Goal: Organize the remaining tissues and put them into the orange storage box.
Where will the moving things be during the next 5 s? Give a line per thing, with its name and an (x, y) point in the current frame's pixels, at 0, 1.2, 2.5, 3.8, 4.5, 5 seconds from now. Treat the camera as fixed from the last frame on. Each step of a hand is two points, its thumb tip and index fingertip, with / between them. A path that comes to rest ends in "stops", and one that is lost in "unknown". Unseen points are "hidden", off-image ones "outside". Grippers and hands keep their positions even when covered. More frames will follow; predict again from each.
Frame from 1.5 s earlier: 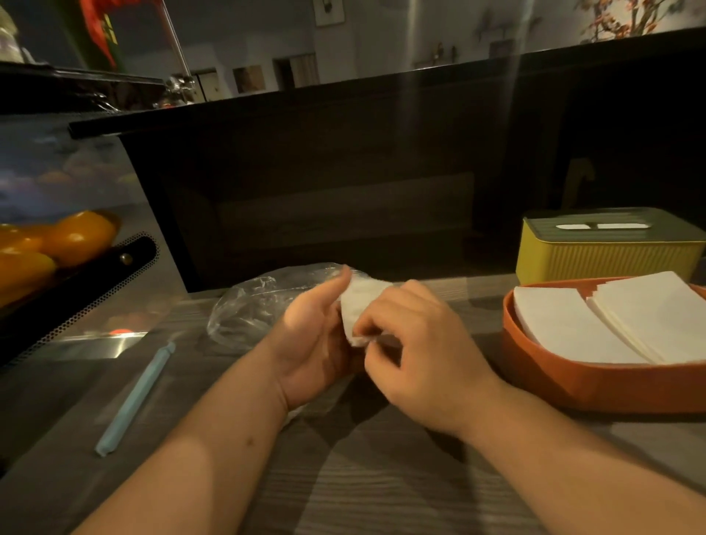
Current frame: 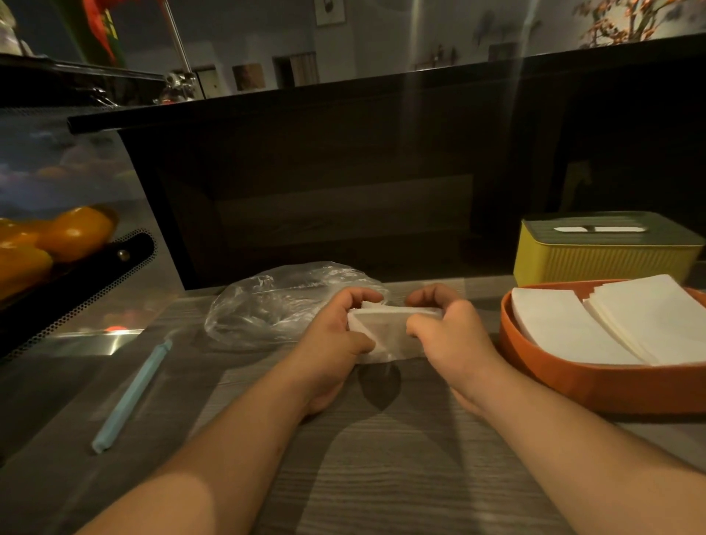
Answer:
small stack of white tissues: (392, 332) (388, 337) (368, 356) (589, 327) hidden hidden
orange storage box: (607, 370) (607, 370) (607, 370) (607, 370) (624, 370) (574, 365)
left hand: (372, 350)/(387, 301) (370, 336)/(376, 305) (351, 296)/(358, 262) (417, 361)/(418, 335) outside/(659, 259) outside/(601, 274)
right hand: (404, 319)/(403, 298) (402, 317)/(395, 298) (378, 367)/(356, 305) (548, 316)/(512, 269) outside outside

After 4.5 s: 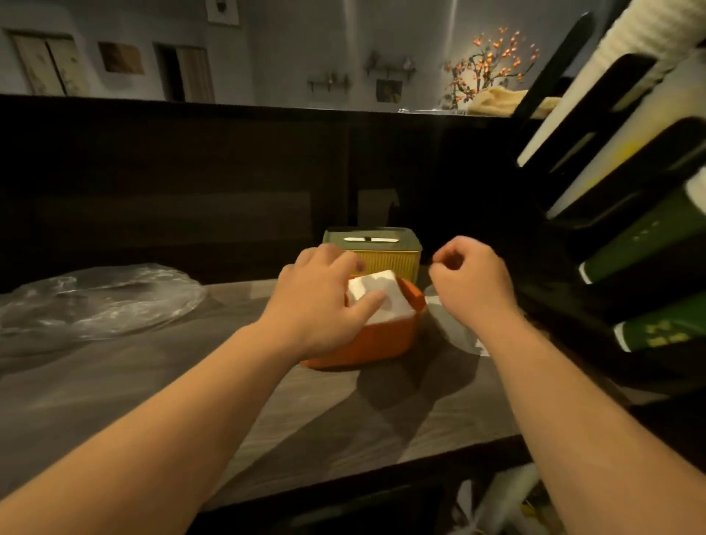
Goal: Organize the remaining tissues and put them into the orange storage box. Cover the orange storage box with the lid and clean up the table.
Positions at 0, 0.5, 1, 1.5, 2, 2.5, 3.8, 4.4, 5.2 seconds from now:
white oval lid with two holes: (455, 325) (461, 308) (479, 277) (327, 244) (302, 288) (305, 304) (292, 286) (276, 290) hidden
orange storage box: (366, 336) (348, 339) (322, 348) (316, 335) (316, 335) (316, 335) (316, 335) (316, 335) hidden
clear plastic bag: (97, 302) (97, 302) (97, 302) (97, 302) (97, 302) (97, 302) (97, 302) (74, 310) hidden
left hand: (385, 285)/(369, 258) (388, 309)/(356, 270) (360, 315)/(331, 262) (256, 189)/(265, 215) (233, 257)/(218, 266) (262, 273)/(247, 256) (181, 256)/(187, 251) outside unknown
right hand: (434, 266)/(433, 258) (433, 322)/(488, 298) (490, 268)/(498, 265) (341, 215)/(340, 197) (309, 336)/(320, 256) (320, 341)/(313, 278) (259, 281)/(260, 253) (80, 327)/(96, 326) unknown

